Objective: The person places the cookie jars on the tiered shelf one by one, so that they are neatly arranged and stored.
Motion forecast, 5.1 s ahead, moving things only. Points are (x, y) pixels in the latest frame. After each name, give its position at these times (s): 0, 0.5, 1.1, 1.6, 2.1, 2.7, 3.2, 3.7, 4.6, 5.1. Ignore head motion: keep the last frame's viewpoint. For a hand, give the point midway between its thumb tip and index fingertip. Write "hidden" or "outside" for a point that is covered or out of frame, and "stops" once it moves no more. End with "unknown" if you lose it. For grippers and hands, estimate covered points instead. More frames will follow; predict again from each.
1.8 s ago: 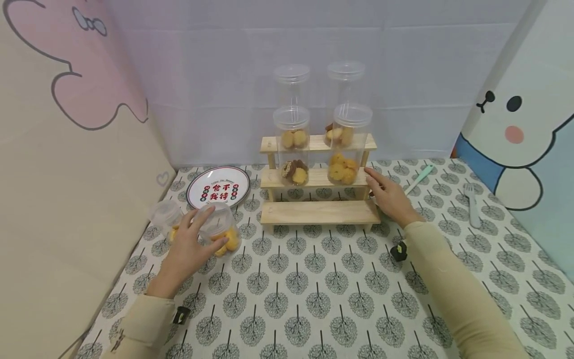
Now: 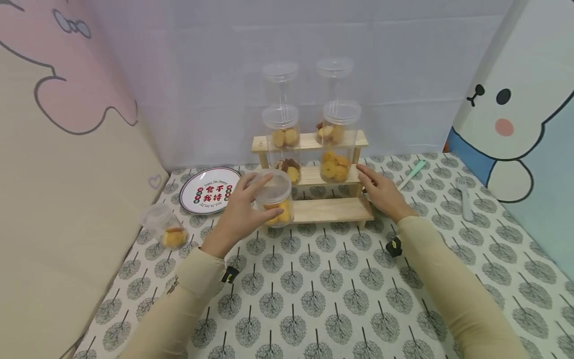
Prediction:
small clear jar of yellow cookies: (275, 198) (289, 199) stops
left hand: (275, 192) (290, 192) (293, 191) (289, 191) (252, 201) (171, 211) (155, 215) (162, 216) (163, 216) (171, 217)

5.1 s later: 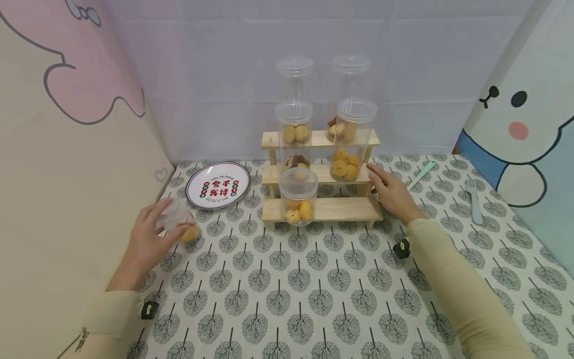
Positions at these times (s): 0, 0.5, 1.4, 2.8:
small clear jar of golden and brown cookies: (181, 221) (222, 226) (345, 235) hidden
left hand: (179, 211) (224, 217) (347, 229) unknown

